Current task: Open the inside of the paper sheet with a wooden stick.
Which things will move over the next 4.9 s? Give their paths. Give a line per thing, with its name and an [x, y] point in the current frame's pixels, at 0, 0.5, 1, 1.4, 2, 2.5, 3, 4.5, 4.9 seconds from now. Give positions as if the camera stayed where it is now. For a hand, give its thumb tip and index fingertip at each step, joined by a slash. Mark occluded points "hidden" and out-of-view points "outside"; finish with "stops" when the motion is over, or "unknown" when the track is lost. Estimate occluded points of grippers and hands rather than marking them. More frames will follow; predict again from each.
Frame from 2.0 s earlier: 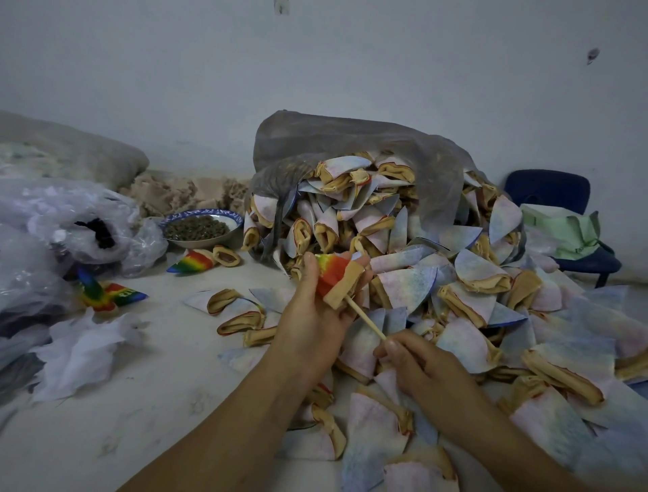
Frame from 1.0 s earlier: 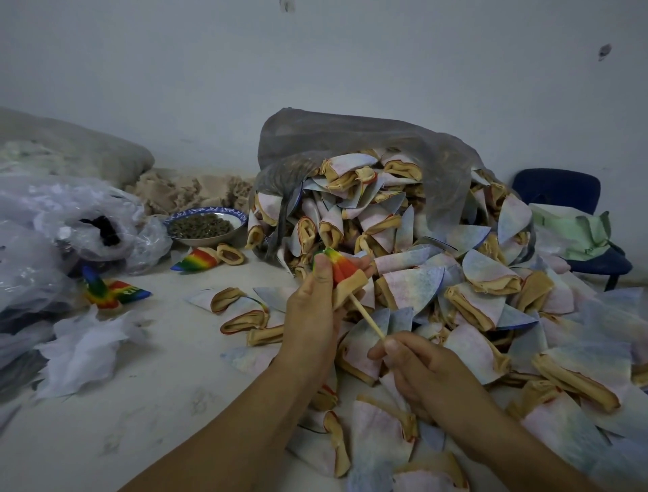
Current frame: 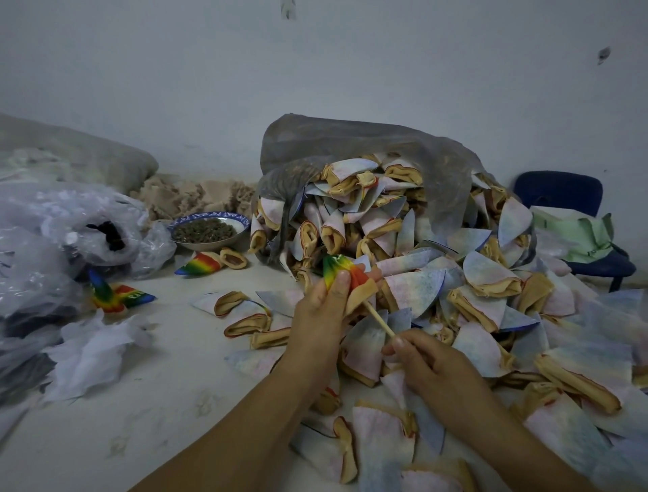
rainbow cone sheet with lettering: [350, 280] [338, 295] [340, 296] [346, 280] [354, 285] [345, 302] [339, 299] [343, 299] [347, 297]
left hand: [347, 272]/[371, 274] [313, 257]/[349, 264] [324, 263]/[350, 271] [325, 260]/[349, 268] [344, 266]/[373, 284] [325, 267]/[358, 274] [313, 263]/[347, 270] [338, 270]/[361, 267] [342, 269]/[372, 275]

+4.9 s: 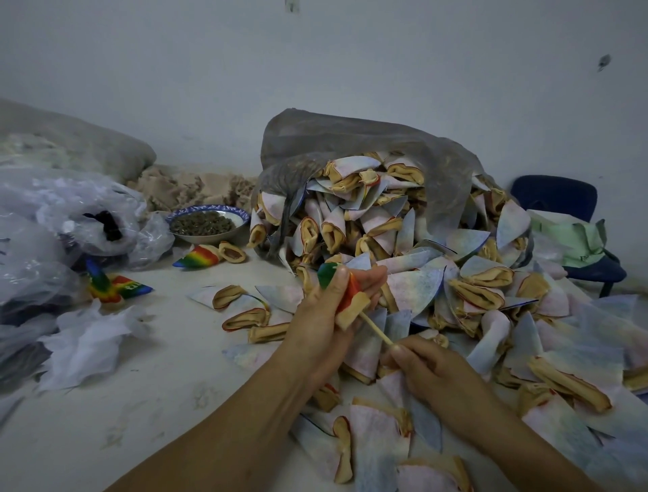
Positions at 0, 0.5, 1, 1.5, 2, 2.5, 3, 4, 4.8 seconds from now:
wooden stick: [377, 330] [383, 325] [377, 327] [377, 327] [394, 321] [379, 322] [379, 325] [380, 330] [379, 331]
rainbow cone sheet with lettering: [347, 294] [345, 295] [341, 290] [335, 290] [350, 293] [333, 300] [335, 303] stops
left hand: [343, 266]/[374, 273] [340, 275]/[360, 272] [347, 275]/[376, 299] [348, 279]/[385, 315] [331, 258]/[340, 257] [332, 263]/[351, 266] [323, 259]/[338, 292] [339, 265]/[351, 298] [335, 262]/[362, 284]
right hand: [396, 348]/[380, 364] [398, 344]/[394, 362] [392, 340]/[377, 362] [387, 345]/[383, 358] [406, 337]/[400, 333] [402, 342]/[393, 324] [398, 347]/[387, 332] [403, 345]/[388, 341] [401, 348]/[386, 358]

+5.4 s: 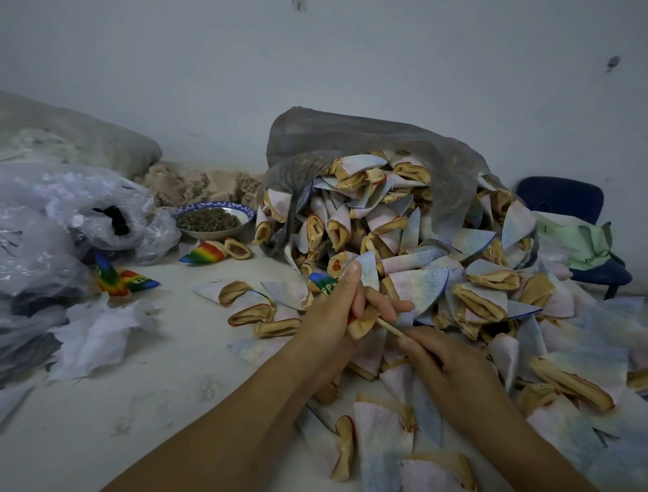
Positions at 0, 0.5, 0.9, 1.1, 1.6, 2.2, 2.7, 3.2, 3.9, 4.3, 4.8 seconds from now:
wooden stick: [391, 329] [406, 319] [401, 318] [404, 321] [407, 325] [396, 331] [387, 335] [403, 312] [409, 321] [413, 321] [418, 307]
rainbow cone sheet with lettering: [349, 304] [365, 290] [364, 290] [367, 295] [368, 301] [357, 316] [354, 312] [379, 268] [372, 288] [369, 298] [367, 285]
left hand: [351, 267]/[358, 314] [331, 258]/[359, 258] [333, 261]/[362, 269] [346, 266]/[367, 274] [352, 268]/[381, 281] [348, 264]/[359, 302] [321, 255]/[372, 287] [357, 264]/[369, 289] [368, 275]/[379, 290] [360, 283]/[374, 291] [356, 276]/[376, 275]
right hand: [407, 341]/[392, 344] [414, 331]/[409, 332] [415, 333]/[406, 335] [418, 334]/[403, 338] [419, 338]/[411, 345] [406, 339]/[399, 348] [393, 340]/[388, 365] [407, 328]/[398, 347] [420, 335]/[417, 346] [424, 331]/[413, 336] [435, 321]/[428, 334]

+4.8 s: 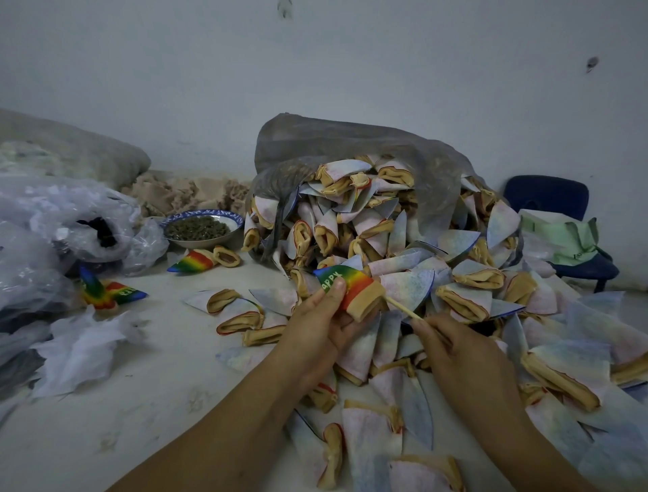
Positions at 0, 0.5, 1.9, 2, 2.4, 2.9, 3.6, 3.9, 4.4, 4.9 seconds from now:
wooden stick: [404, 309] [397, 320] [415, 305] [411, 307] [405, 304] [398, 279] [418, 270] [387, 288] [412, 277] [399, 290]
rainbow cone sheet with lettering: [353, 289] [350, 298] [365, 290] [362, 288] [317, 271] [380, 307] [383, 305] [372, 321] [386, 320] [380, 328]
left hand: [342, 280]/[363, 279] [357, 289]/[368, 292] [358, 284]/[375, 296] [353, 283]/[371, 293] [314, 273]/[331, 267] [374, 299]/[383, 306] [373, 294]/[379, 303] [369, 294]/[374, 298] [370, 302]/[379, 299] [378, 302]/[379, 305]
right hand: [420, 323]/[414, 336] [408, 332]/[404, 335] [430, 317]/[426, 324] [424, 322]/[419, 327] [427, 328]/[441, 342] [405, 320]/[397, 337] [402, 323]/[394, 329] [383, 338]/[392, 342] [398, 325]/[394, 326] [396, 329]/[390, 332]

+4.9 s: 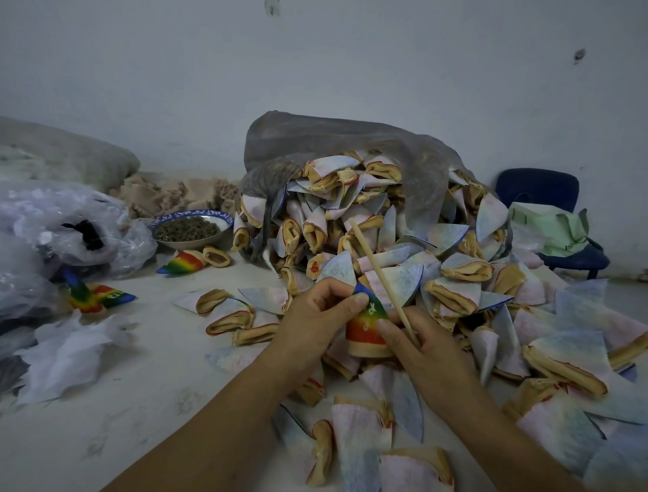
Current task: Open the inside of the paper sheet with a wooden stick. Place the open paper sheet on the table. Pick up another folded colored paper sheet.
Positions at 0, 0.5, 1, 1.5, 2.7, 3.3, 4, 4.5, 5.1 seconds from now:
wooden stick: [386, 285] [422, 262] [400, 270] [399, 272] [409, 265] [402, 275] [421, 256] [412, 263] [412, 267]
rainbow cone sheet with lettering: [369, 324] [382, 319] [380, 312] [376, 307] [188, 262] stops
pale inside-out cone sheet: [341, 358] hidden hidden hidden [351, 341] [369, 316] [384, 326] [380, 322] [380, 313]
left hand: [365, 297]/[366, 301] [365, 292]/[375, 313] [363, 300]/[373, 315] [363, 297]/[369, 304] [359, 323]/[346, 321] [364, 299]/[366, 280] [377, 316]/[370, 320] [375, 304]/[377, 317] [367, 291]/[368, 306]
right hand: [383, 324]/[378, 327] [396, 312]/[384, 313] [389, 309]/[378, 325] [387, 314]/[379, 334] [408, 309]/[394, 328] [381, 324]/[376, 318] [406, 305]/[384, 318] [385, 319]/[377, 307] [387, 315]/[386, 322]

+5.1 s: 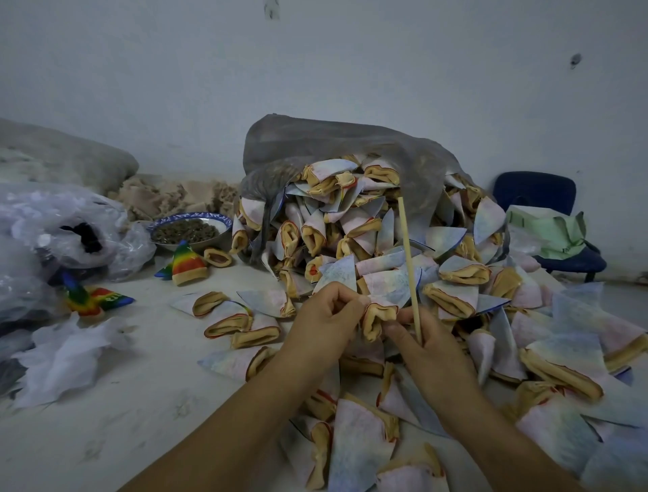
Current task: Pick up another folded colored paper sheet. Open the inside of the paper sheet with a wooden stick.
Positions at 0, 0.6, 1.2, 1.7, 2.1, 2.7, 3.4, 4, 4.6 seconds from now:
wooden stick: [410, 270] [404, 268] [421, 287] [425, 288] [432, 293] [427, 262] [340, 316] [340, 323] [338, 313]
pale inside-out cone sheet: [378, 317] [367, 319] [371, 313] [374, 312] [378, 313] [354, 301] [293, 287] [311, 293] [289, 286]
left hand: [365, 294]/[366, 310] [358, 298]/[355, 318] [347, 272]/[372, 286] [388, 308]/[396, 288] [395, 319]/[399, 294] [372, 295]/[376, 277] [299, 264]/[314, 267] [318, 275]/[317, 296] [291, 256]/[303, 271]
right hand: [385, 318]/[384, 325] [382, 320]/[375, 323] [394, 315]/[382, 320] [396, 316]/[379, 317] [400, 311]/[382, 316] [409, 302]/[375, 317] [376, 344]/[361, 333] [364, 346]/[374, 375] [380, 342]/[368, 335]

